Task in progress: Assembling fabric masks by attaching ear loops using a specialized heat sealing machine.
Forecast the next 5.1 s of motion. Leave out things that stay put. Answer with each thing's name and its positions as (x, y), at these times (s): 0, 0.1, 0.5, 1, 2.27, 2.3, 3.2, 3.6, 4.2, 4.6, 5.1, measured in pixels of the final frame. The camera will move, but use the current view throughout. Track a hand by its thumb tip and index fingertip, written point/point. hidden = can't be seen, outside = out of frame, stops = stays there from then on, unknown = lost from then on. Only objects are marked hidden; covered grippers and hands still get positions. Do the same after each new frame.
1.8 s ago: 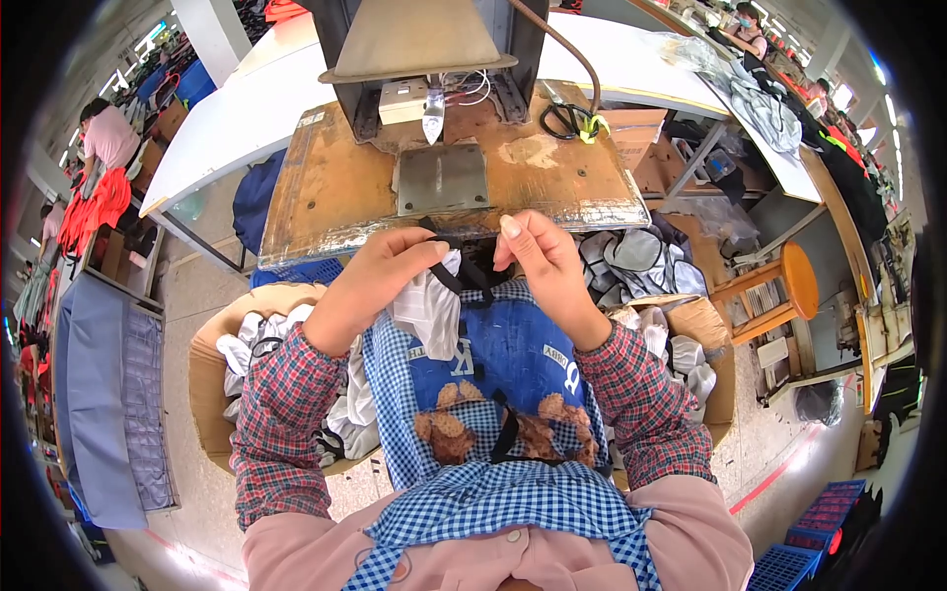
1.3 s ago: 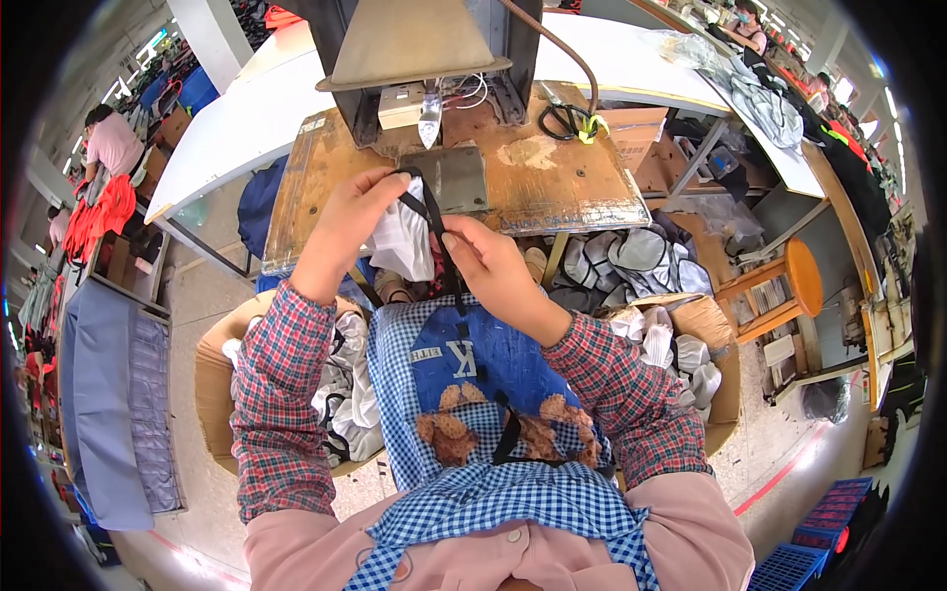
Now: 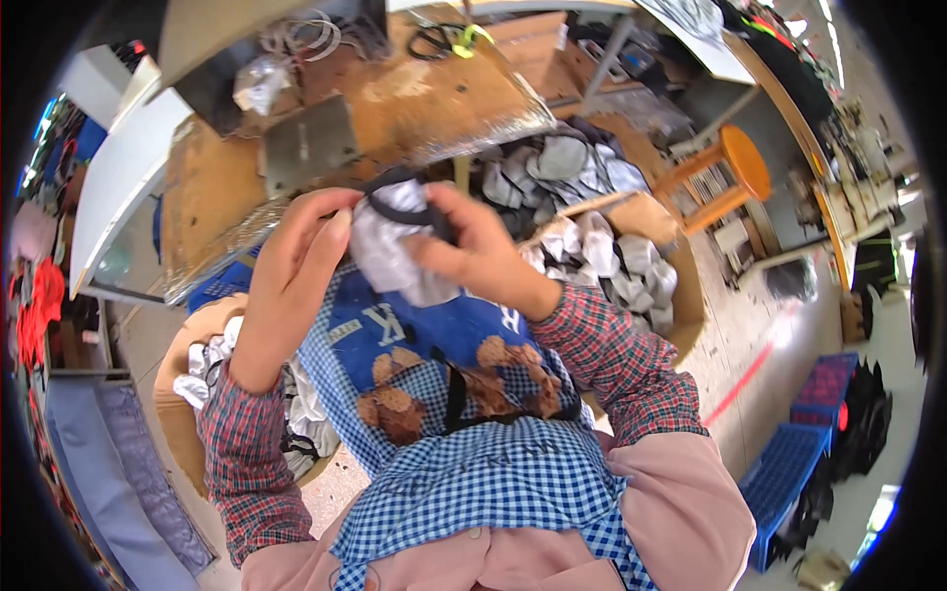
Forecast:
white fabric mask with black straps: (400, 244) (510, 215) (625, 320) hidden hidden hidden hidden (634, 332) stops
white fabric mask with black straps: hidden hidden hidden (244, 388) (274, 360) (277, 360) (398, 346) (457, 360) (460, 368) (446, 385) (442, 393)
left hand: (346, 226)/(354, 201) (340, 254)/(341, 226) (252, 333)/(254, 326) (271, 389)/(263, 393) (234, 355)/(227, 341) (235, 353)/(228, 338) (378, 318)/(364, 306) (323, 431)/(317, 431) (349, 428)/(344, 427) (359, 445)/(355, 443) (360, 458)/(357, 456)
right hand: (410, 248)/(398, 210) (520, 222)/(521, 183) (637, 339)/(649, 329) (586, 278)/(586, 260) (308, 298)/(297, 288) (305, 322)/(294, 304) (405, 317)/(396, 304) (470, 338)/(462, 330) (473, 343)/(468, 337) (454, 362)/(446, 353) (449, 373)/(438, 365)

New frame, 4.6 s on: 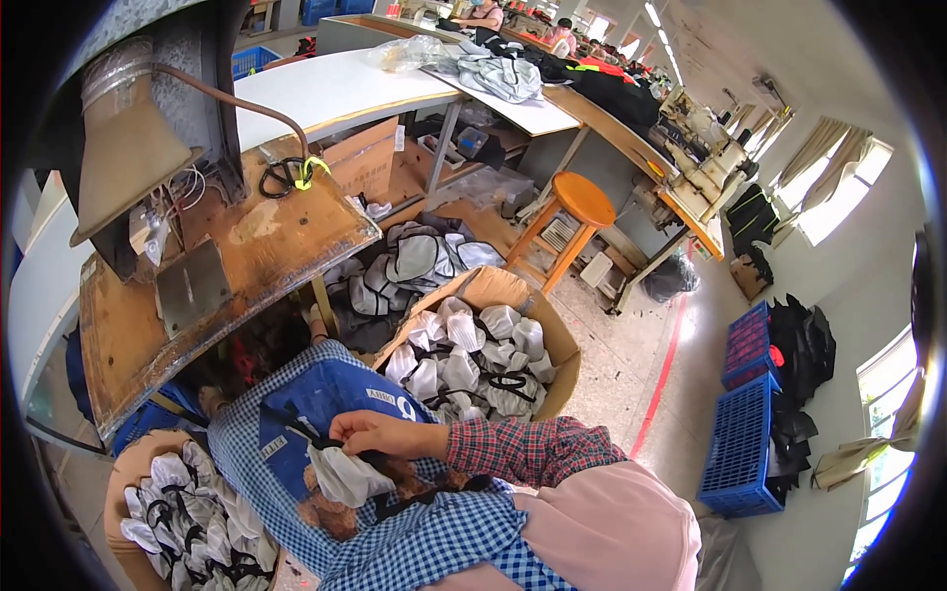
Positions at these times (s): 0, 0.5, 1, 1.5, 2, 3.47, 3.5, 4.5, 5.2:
white fabric mask with black straps: (346, 474) (347, 483) (348, 482) (349, 483) (348, 483) (284, 431) (281, 432) (243, 431) (191, 382)
left hand: (304, 558)/(300, 558) (310, 570)/(306, 569) (315, 576)/(312, 576) (312, 573)/(311, 573) (307, 558)/(308, 560) (278, 424)/(261, 410) (273, 424)/(259, 411) (237, 413)/(244, 397) (187, 358)/(199, 346)
right hand: (346, 452)/(338, 448) (346, 463)/(336, 460) (345, 462)/(337, 459) (346, 464)/(336, 461) (346, 466)/(337, 461) (286, 396)/(275, 390) (286, 399)/(275, 392) (250, 377)/(237, 368) (220, 327)/(223, 320)

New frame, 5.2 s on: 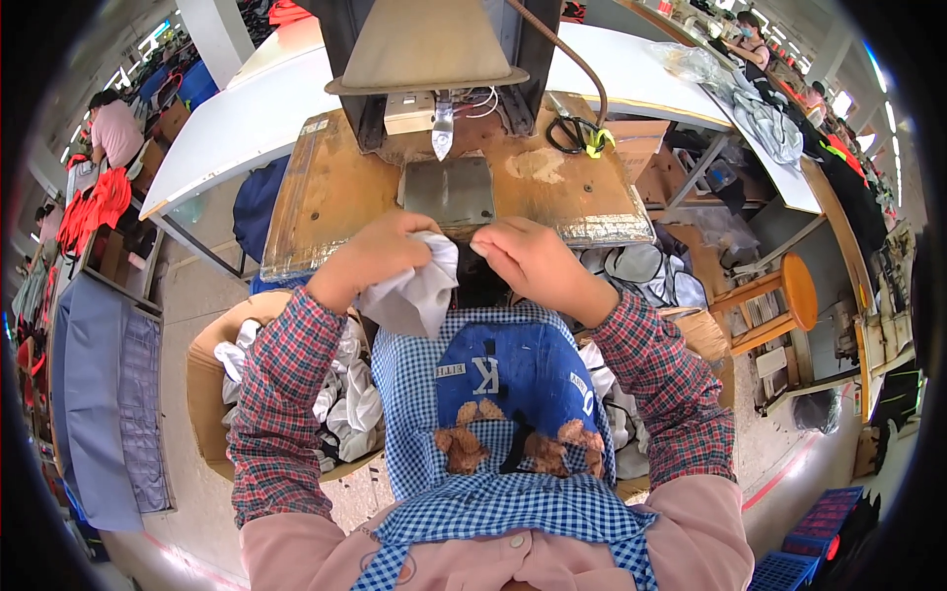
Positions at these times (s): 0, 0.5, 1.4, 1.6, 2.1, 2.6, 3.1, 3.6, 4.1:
white fabric mask with black straps: (416, 284) (400, 223) (398, 209) (397, 209) (404, 230) (428, 285) (435, 326) (430, 304) (432, 236)
left hand: (423, 259)/(439, 253) (408, 190)/(427, 181) (408, 174)/(431, 169) (408, 174)/(430, 165) (409, 197)/(429, 181) (438, 261)/(429, 211) (432, 290)/(438, 268) (438, 261)/(434, 262) (425, 187)/(433, 188)
right hand: (483, 251)/(486, 245) (461, 181)/(465, 178) (459, 161)/(465, 158) (462, 162)/(467, 160) (462, 180)/(463, 190) (458, 241)/(451, 254) (461, 275)/(461, 286) (467, 244)/(466, 259) (460, 175)/(454, 192)

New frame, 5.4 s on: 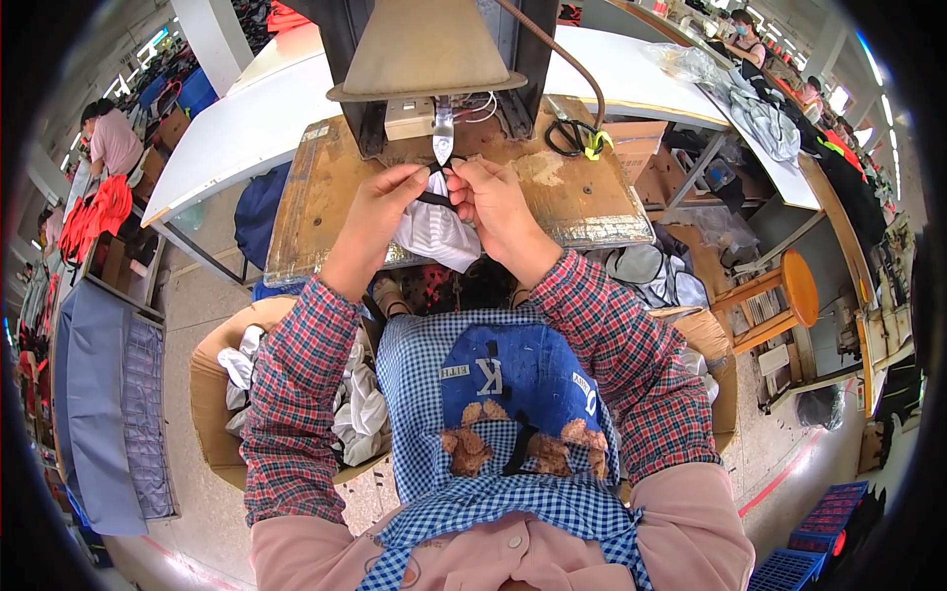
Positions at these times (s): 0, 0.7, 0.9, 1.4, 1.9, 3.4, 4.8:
white fabric mask with black straps: (438, 223) (438, 222) (438, 223) (421, 241) (420, 272) (541, 322) (664, 367)
left hand: (423, 178)/(434, 174) (422, 174)/(432, 172) (423, 175)/(433, 171) (406, 187)/(418, 185) (418, 212)/(432, 210) (539, 282)/(542, 241) (598, 443)/(591, 443)
right hand: (459, 163)/(450, 175) (459, 161)/(454, 177) (458, 161)/(454, 177) (459, 181)/(452, 210) (457, 224)/(451, 224) (534, 307)/(525, 273) (631, 382)/(634, 370)

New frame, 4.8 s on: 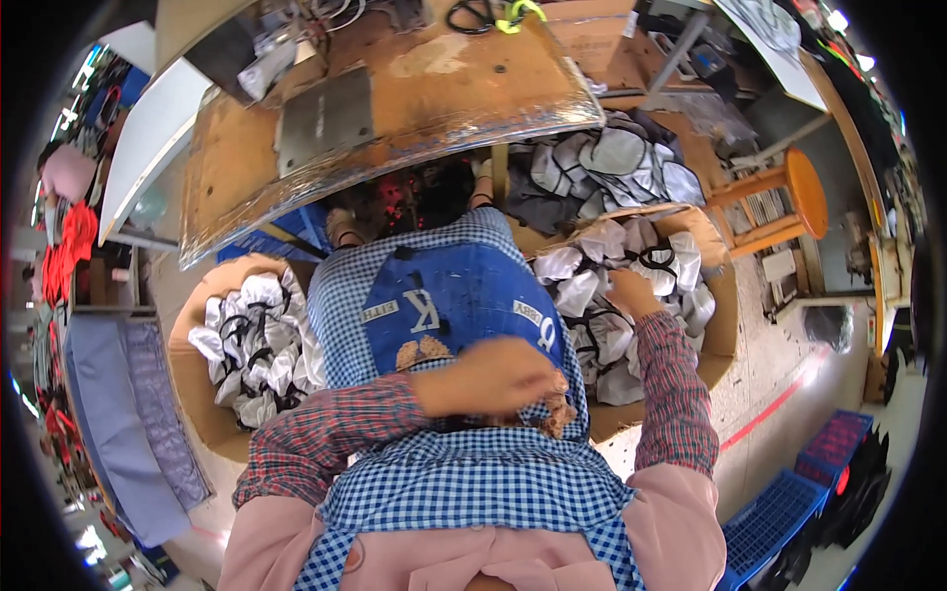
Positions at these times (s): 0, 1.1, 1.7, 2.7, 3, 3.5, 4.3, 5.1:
left hand: (547, 388)/(541, 386) (316, 274)/(311, 272) (306, 291)/(303, 287) (285, 314)/(284, 311) (289, 313)/(288, 311) (317, 308)/(317, 313) (339, 403)/(340, 422) (365, 483)/(367, 485)
right hand: (609, 289)/(613, 274) (400, 295)/(386, 283) (419, 276)/(420, 265) (428, 300)/(424, 293) (405, 294)/(404, 288) (400, 254)/(403, 241) (428, 249)/(430, 229) (434, 241)/(434, 224)

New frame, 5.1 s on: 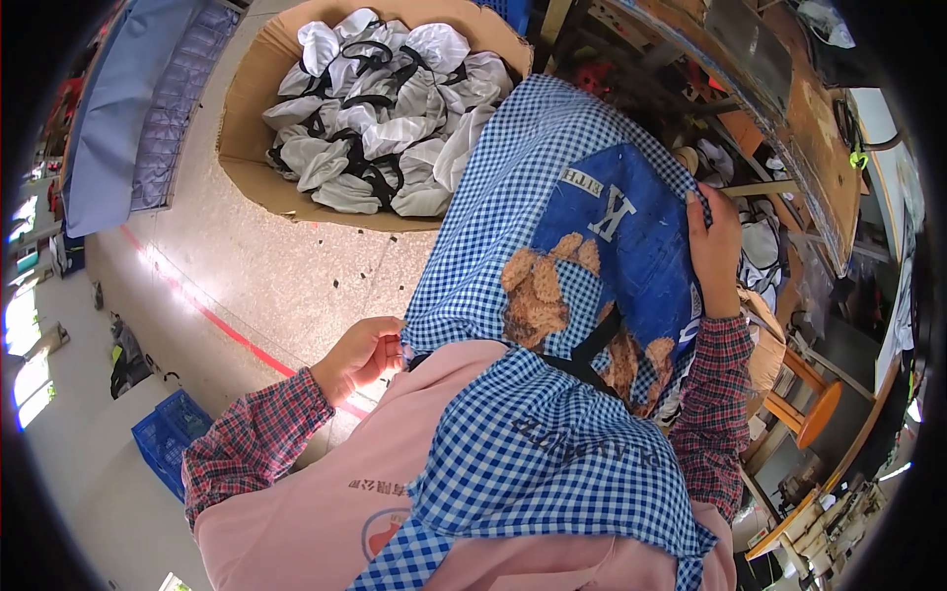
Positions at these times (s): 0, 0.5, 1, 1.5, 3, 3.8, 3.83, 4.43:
white fabric mask with black straps: (395, 137) (395, 137) (404, 80) (614, 107) (666, 272) (623, 278) (625, 278) (672, 201)
left hand: (401, 324)/(404, 329) (407, 247)/(404, 245) (396, 91)/(387, 88) (584, 146)/(589, 122) (687, 281)/(657, 246) (639, 271)/(636, 252) (639, 276)/(635, 258) (685, 188)/(688, 160)
right hand: (695, 199)/(702, 187) (695, 202)/(703, 190) (695, 199)/(704, 187) (673, 154)/(631, 164) (712, 244)/(717, 187) (696, 272)/(691, 228) (694, 278)/(685, 234) (722, 218)/(737, 194)

